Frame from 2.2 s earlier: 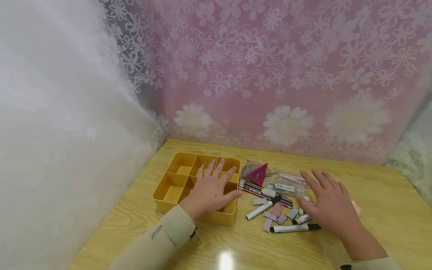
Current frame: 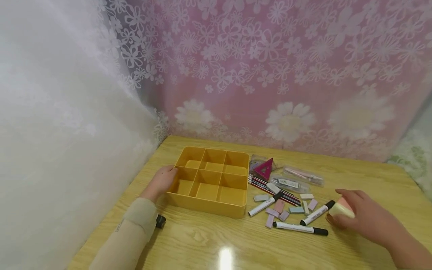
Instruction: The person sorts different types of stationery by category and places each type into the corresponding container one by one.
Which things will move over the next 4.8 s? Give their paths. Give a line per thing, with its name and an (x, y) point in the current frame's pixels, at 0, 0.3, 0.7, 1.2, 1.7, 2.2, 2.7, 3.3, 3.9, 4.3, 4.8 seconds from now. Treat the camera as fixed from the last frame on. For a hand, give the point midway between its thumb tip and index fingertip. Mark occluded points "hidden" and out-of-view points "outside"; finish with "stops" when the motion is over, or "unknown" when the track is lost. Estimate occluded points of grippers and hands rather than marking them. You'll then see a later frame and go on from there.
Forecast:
pink and cream sharpener: (342, 209) (339, 202) (307, 189) (253, 170) (191, 166) (180, 183) (180, 186) (182, 184) stops
right hand: (336, 203) (333, 197) (302, 183) (249, 166) (191, 165) (180, 181) (181, 184) (186, 183) (261, 161) (307, 168) (320, 177)

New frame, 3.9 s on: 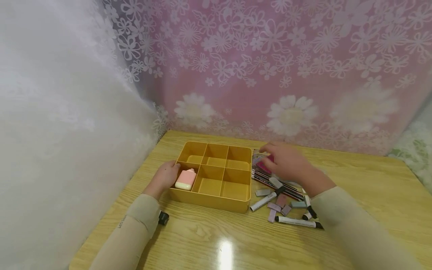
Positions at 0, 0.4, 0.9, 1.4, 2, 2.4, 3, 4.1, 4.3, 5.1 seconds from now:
clear case with pink compass: (310, 171) (310, 171) (310, 171) (308, 170) (306, 167) (300, 160) (276, 149) (198, 139) (195, 146) (197, 151)
right hand: (264, 157) (310, 163) (323, 172) (321, 175) (321, 169) (314, 158) (284, 135) (208, 126) (201, 134) (204, 142)

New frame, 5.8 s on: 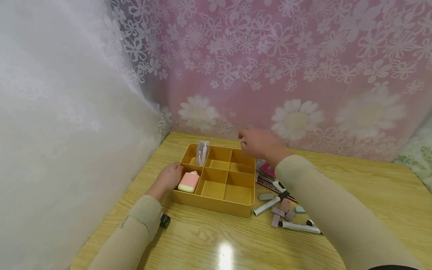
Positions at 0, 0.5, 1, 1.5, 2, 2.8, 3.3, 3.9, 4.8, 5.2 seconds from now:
clear case with grey compass: (299, 184) (299, 184) (299, 184) (297, 184) (297, 181) (293, 172) (296, 168) (276, 157) (236, 145) (220, 142)
right hand: (244, 140) (283, 157) (308, 182) (310, 188) (312, 187) (308, 173) (297, 163) (281, 142) (244, 129) (228, 127)

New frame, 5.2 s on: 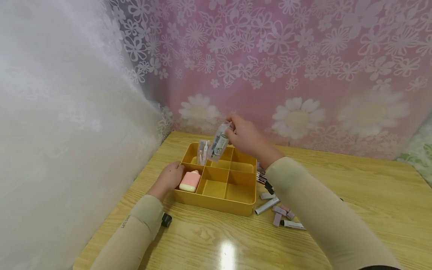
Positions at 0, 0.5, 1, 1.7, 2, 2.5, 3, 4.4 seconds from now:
clear case with grey compass: (221, 141) (205, 142) (199, 151) (203, 151) stops
right hand: (228, 126) (213, 126) (201, 142) (216, 138) (228, 135) (258, 141) (282, 164) (290, 193)

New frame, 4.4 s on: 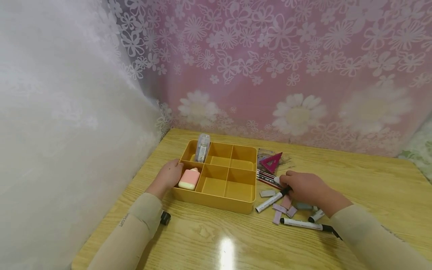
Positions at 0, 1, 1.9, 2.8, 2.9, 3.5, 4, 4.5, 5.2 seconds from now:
white marker with black cap: (273, 200) (278, 178) (228, 147) (213, 151) stops
white marker with black cap: (317, 216) (317, 216) (317, 216) (317, 216) (317, 216) (317, 216) (317, 216) (317, 216) (326, 211)
right hand: (291, 191) (285, 161) (236, 131) (218, 140) (219, 140) (247, 152) (300, 166) (334, 192) (344, 200)

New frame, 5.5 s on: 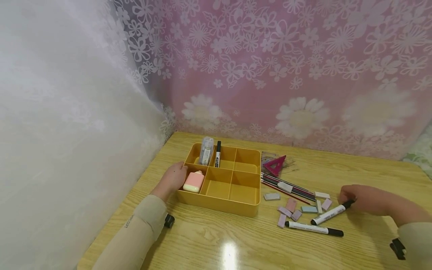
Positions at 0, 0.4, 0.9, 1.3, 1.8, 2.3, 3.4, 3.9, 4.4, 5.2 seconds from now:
white marker with black cap: (333, 212) (330, 204) (320, 196) (304, 178) (273, 151) (238, 148) (222, 154) stops
right hand: (351, 203) (347, 195) (330, 183) (312, 165) (282, 139) (248, 135) (231, 143) (238, 144) (270, 158) (330, 219)

